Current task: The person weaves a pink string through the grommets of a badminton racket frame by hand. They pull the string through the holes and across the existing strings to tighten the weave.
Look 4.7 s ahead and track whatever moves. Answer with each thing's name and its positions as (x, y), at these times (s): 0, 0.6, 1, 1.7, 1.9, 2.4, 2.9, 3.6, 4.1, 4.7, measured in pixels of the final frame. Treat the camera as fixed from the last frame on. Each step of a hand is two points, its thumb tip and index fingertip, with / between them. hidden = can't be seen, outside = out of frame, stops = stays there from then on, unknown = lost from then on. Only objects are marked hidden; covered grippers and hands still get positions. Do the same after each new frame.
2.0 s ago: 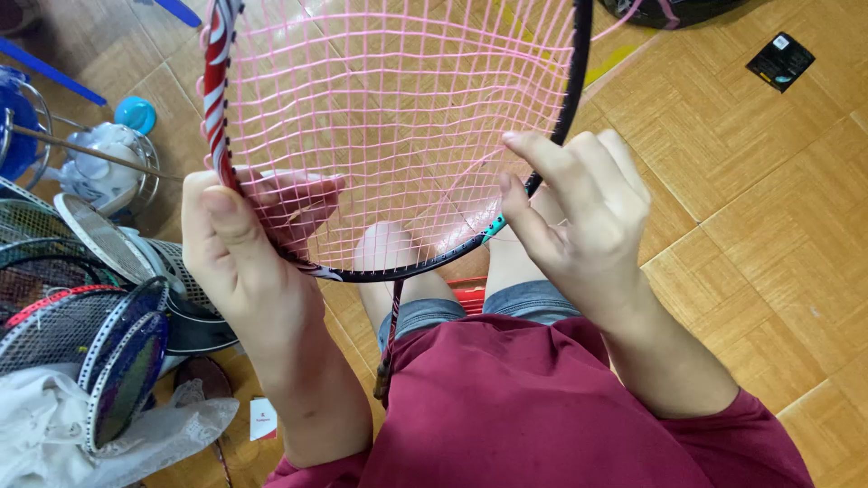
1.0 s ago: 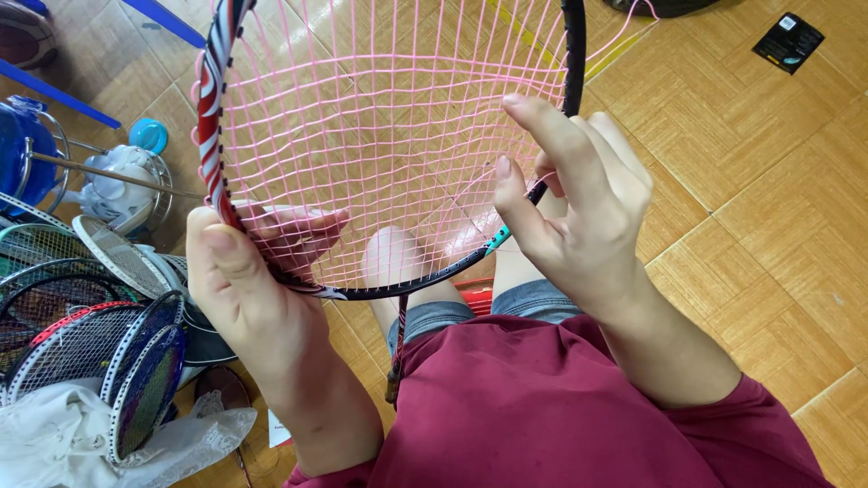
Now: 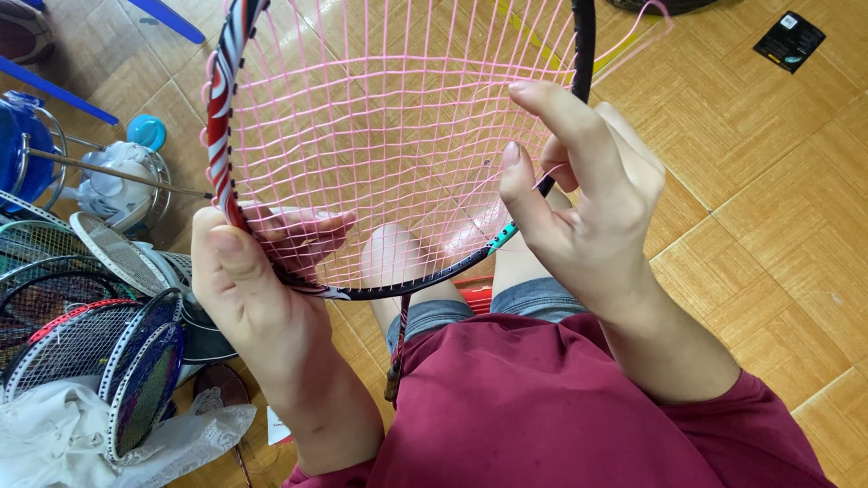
red, white and black badminton racket: (401, 160) (399, 162) (401, 162) (413, 158) (486, 148) (484, 167) (493, 182) (509, 172) (501, 163) (471, 149)
pink racket string: (526, 95) (525, 94) (526, 101) (579, 109) (595, 116) (564, 161) (553, 175) (585, 144) (569, 140) (582, 141)
left hand: (214, 238)/(279, 228) (215, 240)/(277, 232) (217, 238)/(279, 232) (218, 198)/(266, 194) (285, 112)/(331, 122) (382, 110)/(402, 133) (411, 130)/(429, 139) (444, 237)/(446, 229) (442, 236)/(444, 234) (420, 232)/(412, 258)
right hand: (509, 145)/(525, 91) (509, 141)/(527, 88) (515, 140)/(527, 97) (582, 102)/(639, 41) (606, 128)/(605, 93) (570, 176)/(563, 169) (555, 183)/(551, 177) (574, 136)/(582, 136) (550, 133)/(556, 122) (593, 138)/(586, 141)

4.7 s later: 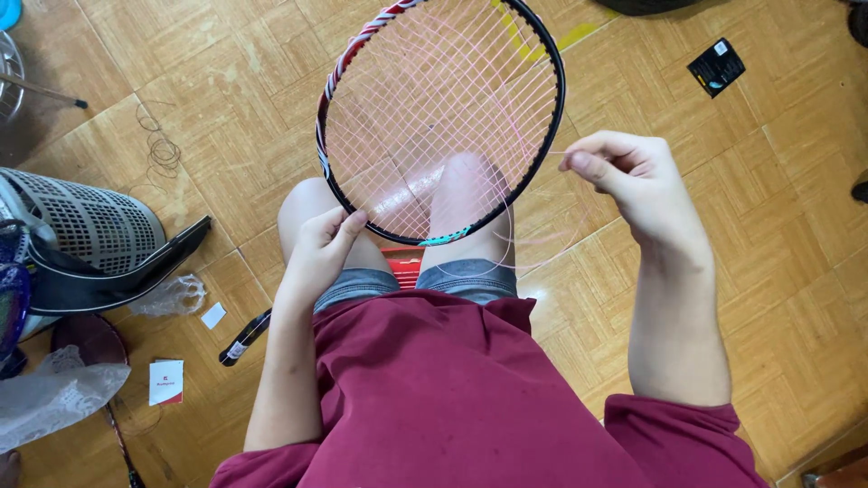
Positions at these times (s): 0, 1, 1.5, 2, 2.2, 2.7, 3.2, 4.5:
red, white and black badminton racket: (430, 133) (429, 124) (425, 118) (429, 120) (427, 121) (416, 118) stops
pink racket string: (553, 153) (570, 139) (539, 110) (524, 95) (523, 96) (523, 105) (522, 106) (522, 95)
right hand: (565, 153)/(557, 155) (567, 151)/(600, 123) (521, 138)/(531, 90) (500, 120)/(512, 63) (497, 122)/(513, 79) (500, 134)/(513, 102) (485, 148)/(504, 112) (483, 139)/(508, 88)

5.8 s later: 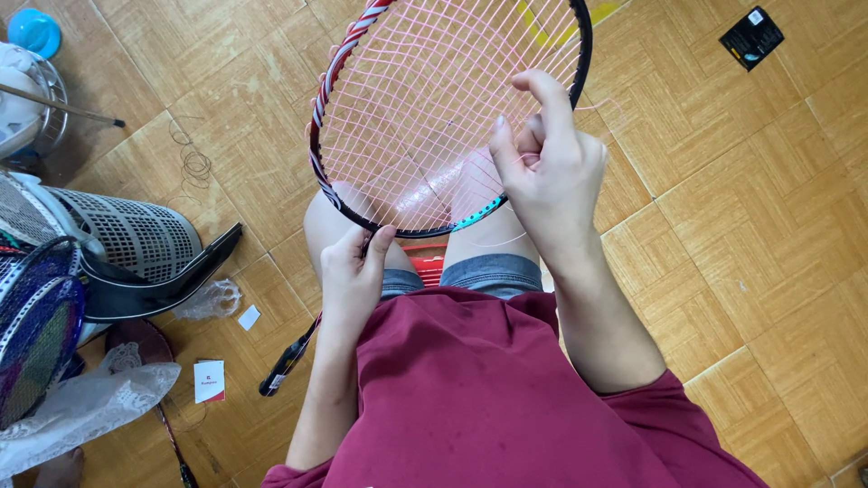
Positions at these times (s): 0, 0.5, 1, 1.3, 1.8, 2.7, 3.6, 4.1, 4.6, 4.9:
red, white and black badminton racket: (437, 119) (424, 120) (423, 120) (420, 119) (423, 123) (422, 127) (411, 120) (414, 140) (397, 140) (394, 138)
pink racket string: (526, 89) (536, 96) (540, 102) (535, 102) (534, 95) (525, 96) (531, 100) (597, 167) (631, 167) (632, 177)
left hand: (390, 227)/(379, 250) (383, 229)/(379, 251) (385, 232)/(379, 255) (383, 232)/(381, 255) (386, 234)/(379, 261) (385, 238)/(383, 258) (377, 237)/(375, 259) (358, 250)/(367, 276) (351, 258)/(362, 277) (350, 260)/(364, 274)
right hand: (495, 112)/(515, 66) (529, 124)/(542, 99) (530, 118)/(547, 97) (530, 116)/(541, 107) (529, 114)/(536, 86) (519, 108)/(521, 69) (519, 112)/(537, 77) (630, 162)/(614, 183) (730, 205)/(750, 141) (715, 184)/(732, 160)

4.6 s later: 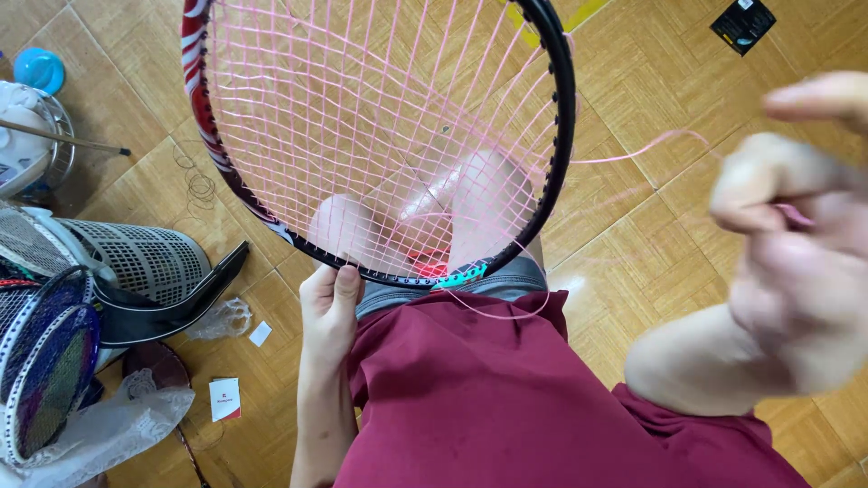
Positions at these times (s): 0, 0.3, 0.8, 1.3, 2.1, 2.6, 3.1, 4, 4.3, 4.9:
red, white and black badminton racket: (387, 149) (383, 147) (388, 152) (393, 155) (404, 157) stops
pink racket string: (610, 165) (613, 175) (573, 140) (561, 146) (571, 146) (570, 147) (567, 153) (570, 157) (577, 162) (583, 158)
left hand: (348, 269)/(361, 286) (347, 271)/(363, 284) (349, 276)/(367, 286) (352, 276)/(368, 288) (359, 277)/(377, 279) (358, 278)/(372, 290) stops
right hand: (710, 199)/(728, 133) (695, 178)/(711, 153) (630, 154)/(630, 136) (618, 146)/(624, 138) (628, 140)/(637, 136) (626, 149)/(629, 147) (617, 145)/(624, 143) (607, 148)/(623, 141) (622, 156)/(632, 149) (629, 149)/(638, 138)

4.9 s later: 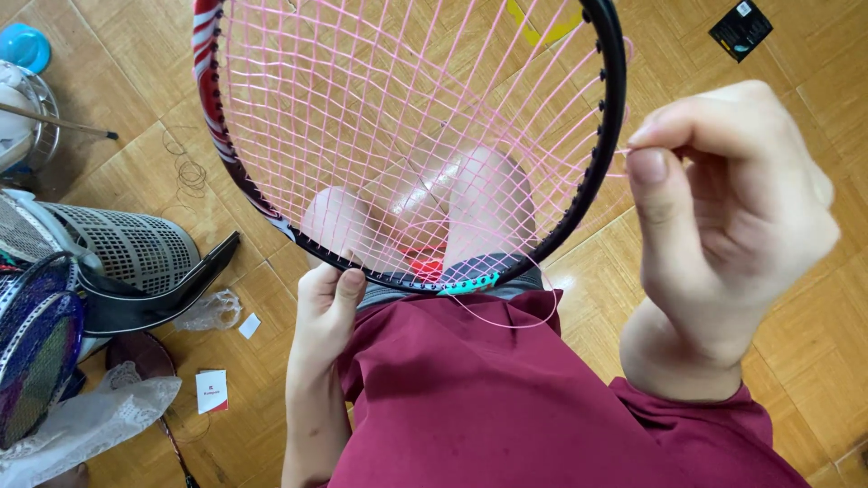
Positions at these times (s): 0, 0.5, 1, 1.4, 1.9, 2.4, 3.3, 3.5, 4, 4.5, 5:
red, white and black badminton racket: (411, 149) (409, 138) (417, 134) (422, 133) (404, 127) (406, 134) (381, 143) (379, 144) (381, 146) (406, 150) (413, 147)
pink racket string: (597, 156) (588, 147) (569, 113) (565, 92) (577, 88) (571, 114) (574, 109) (572, 110) (575, 109) (593, 121) (594, 118)
left hand: (355, 272)/(367, 281) (355, 271)/(362, 284) (359, 267)/(357, 281) (367, 265)/(357, 285) (379, 262)/(375, 279) (375, 272)/(376, 288) (362, 279)/(365, 279) (363, 281)/(366, 275) (364, 282)/(368, 274) (369, 283)/(371, 281) (371, 280)/(374, 284)
right hand: (645, 148)/(654, 137) (645, 148)/(662, 128) (657, 125)/(652, 109) (652, 104)/(630, 92) (595, 99)/(623, 49) (583, 125)/(595, 102) (603, 94)/(610, 98) (595, 91)/(612, 101) (583, 95)/(636, 77) (601, 119)/(646, 106) (609, 125)/(648, 95)

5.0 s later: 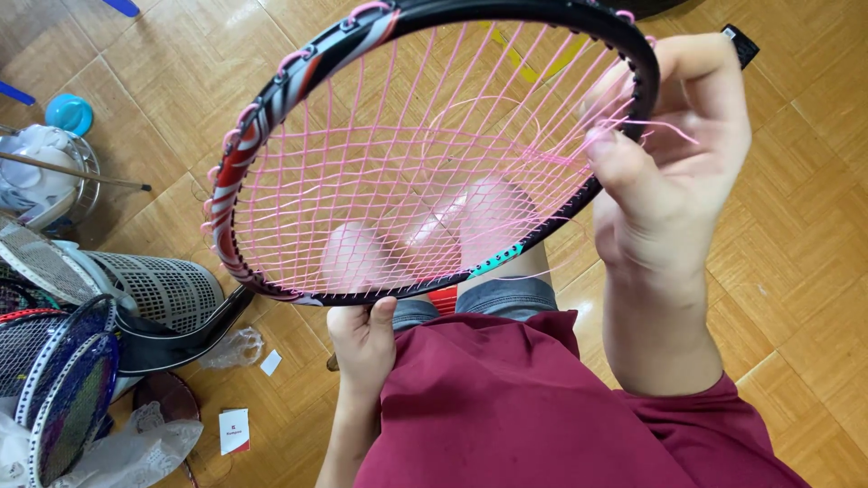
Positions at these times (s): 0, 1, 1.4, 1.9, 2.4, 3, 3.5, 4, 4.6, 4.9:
red, white and black badminton racket: (425, 172) (431, 178) (421, 168) (432, 168) (437, 170) (434, 167) (433, 172) (444, 174) (443, 174) (439, 167)
pink racket string: (583, 136) (571, 136) (581, 158) (600, 187) (604, 202) (593, 203) (582, 165) (595, 153) (589, 161) (593, 173)
right hand: (597, 141)/(628, 114) (599, 140)/(589, 100) (604, 156)/(605, 149) (628, 199)/(611, 192) (650, 204)/(615, 209) (603, 222)/(611, 194) (594, 171)/(609, 152) (605, 149)/(646, 130) (596, 155)/(624, 121) (618, 192)/(626, 156)

